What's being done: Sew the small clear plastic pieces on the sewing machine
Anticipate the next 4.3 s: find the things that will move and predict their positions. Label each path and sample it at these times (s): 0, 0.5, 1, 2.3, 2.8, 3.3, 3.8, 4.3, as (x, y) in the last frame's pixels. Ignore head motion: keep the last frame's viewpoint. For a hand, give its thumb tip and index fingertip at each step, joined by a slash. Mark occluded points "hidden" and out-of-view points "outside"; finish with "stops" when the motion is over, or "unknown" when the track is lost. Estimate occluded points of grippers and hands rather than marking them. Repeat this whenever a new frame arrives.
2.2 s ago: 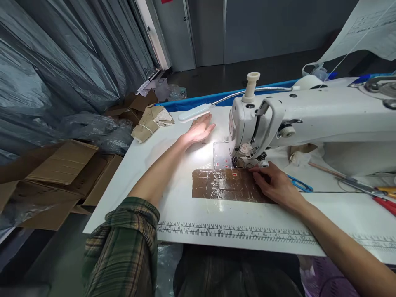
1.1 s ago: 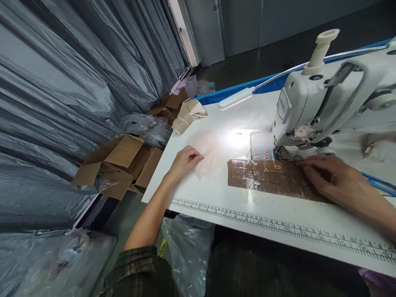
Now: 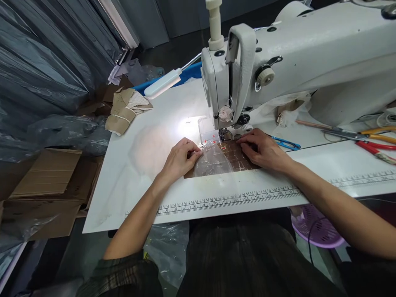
small clear plastic piece: (212, 160) (212, 162) (211, 164) (215, 171) (215, 171) (211, 158) (208, 157) (214, 165)
left hand: (201, 153)/(199, 155) (196, 162)/(201, 153) (219, 175)/(210, 155) (221, 170)/(220, 149) (219, 168)/(219, 148) (237, 180)/(224, 172) (214, 174)/(213, 176) (213, 175)/(211, 178)
right hand: (243, 147)/(236, 147) (238, 149)/(233, 148) (222, 167)/(223, 166) (224, 171)/(222, 171) (231, 166)/(231, 168) (228, 165)/(232, 166) (251, 163)/(255, 160) (227, 192)/(225, 196)

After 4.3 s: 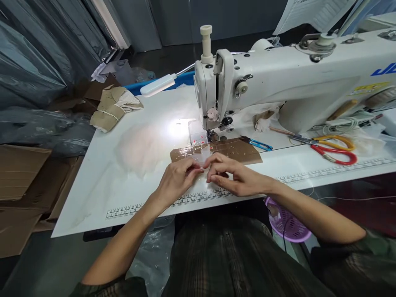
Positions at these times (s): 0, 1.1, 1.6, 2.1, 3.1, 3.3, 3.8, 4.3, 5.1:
small clear plastic piece: (202, 160) (213, 163) (205, 160) (204, 159) (248, 147) (248, 149) (237, 148) (202, 159) (198, 150)
blue thread snips: (257, 144) (257, 144) (257, 144) (257, 144) (307, 151) stops
left hand: (200, 170)/(198, 173) (212, 163)/(211, 165) (200, 153)/(202, 148) (203, 162)/(199, 160) (256, 165)/(253, 151) (233, 181)/(235, 163) (191, 135)/(188, 136) (198, 152)/(201, 150) (195, 131)/(199, 133)
right hand: (212, 182)/(211, 187) (215, 167)/(218, 168) (282, 227)/(283, 235) (272, 166)/(270, 165) (300, 152)/(295, 147) (267, 153)/(259, 147) (240, 159)/(238, 161) (199, 192)/(191, 183) (222, 145)/(211, 145)

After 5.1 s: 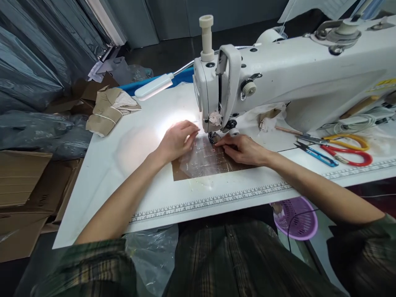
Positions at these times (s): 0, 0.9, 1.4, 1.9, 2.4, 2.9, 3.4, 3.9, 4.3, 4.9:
left hand: (196, 134)/(200, 135) (204, 181)/(207, 178) (207, 181)/(209, 179) (205, 179)/(208, 178) (205, 180)/(206, 178) (206, 181)/(208, 180) (212, 193)/(208, 180) (205, 156)/(206, 142) (203, 188)/(205, 184) (205, 184)/(206, 182)
right hand: (225, 148)/(213, 149) (217, 157)/(209, 150) (220, 158)/(209, 154) (224, 156)/(211, 154) (224, 155)/(212, 153) (225, 157)/(211, 155) (225, 166)/(213, 166) (224, 164)/(211, 163) (227, 154)/(213, 152) (222, 156)/(209, 152)

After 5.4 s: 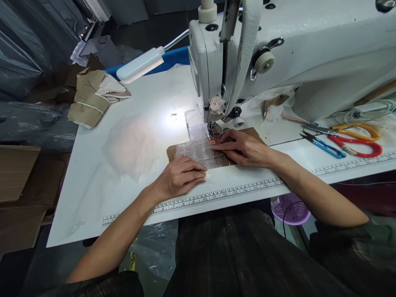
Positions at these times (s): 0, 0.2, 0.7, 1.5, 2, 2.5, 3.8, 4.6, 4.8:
small clear plastic piece: (196, 153) (197, 154) (203, 156) (204, 153) (204, 153) (205, 153) (208, 151) (208, 147) (209, 148)
left hand: (205, 180)/(207, 178) (205, 181)/(207, 179) (206, 152)/(207, 147) (208, 145)/(209, 134) (209, 145)/(212, 135) (209, 145)/(209, 134) (209, 143)/(209, 137) (206, 152)/(208, 150) (207, 154)/(206, 155)
right hand: (226, 152)/(212, 151) (225, 157)/(211, 157) (224, 158)/(210, 156) (224, 151)/(210, 147) (224, 152)/(210, 147) (224, 151)/(211, 147) (223, 150)/(211, 140) (227, 145)/(216, 141) (228, 144)/(217, 142)

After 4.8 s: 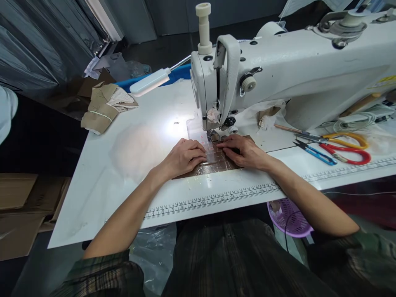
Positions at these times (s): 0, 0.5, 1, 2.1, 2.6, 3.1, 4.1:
small clear plastic piece: (208, 153) (208, 156) (210, 152) (206, 149) (205, 147) (201, 138) (195, 130)
left hand: (206, 159)/(205, 161) (209, 159)/(208, 161) (209, 160)/(209, 162) (210, 164)/(210, 158) (209, 162)/(210, 152) (209, 160)/(208, 147) (210, 157)/(208, 138)
right hand: (225, 150)/(215, 148) (217, 155)/(214, 152) (222, 150)/(209, 147) (218, 152)/(209, 147) (216, 150)/(209, 145) (217, 151)/(209, 145) (224, 140)/(220, 142)

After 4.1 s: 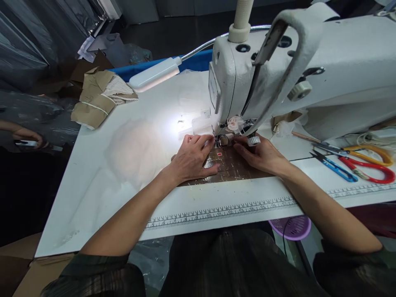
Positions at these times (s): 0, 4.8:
left hand: (218, 165)/(217, 143) (219, 207)/(218, 201)
right hand: (236, 148)/(231, 147) outside

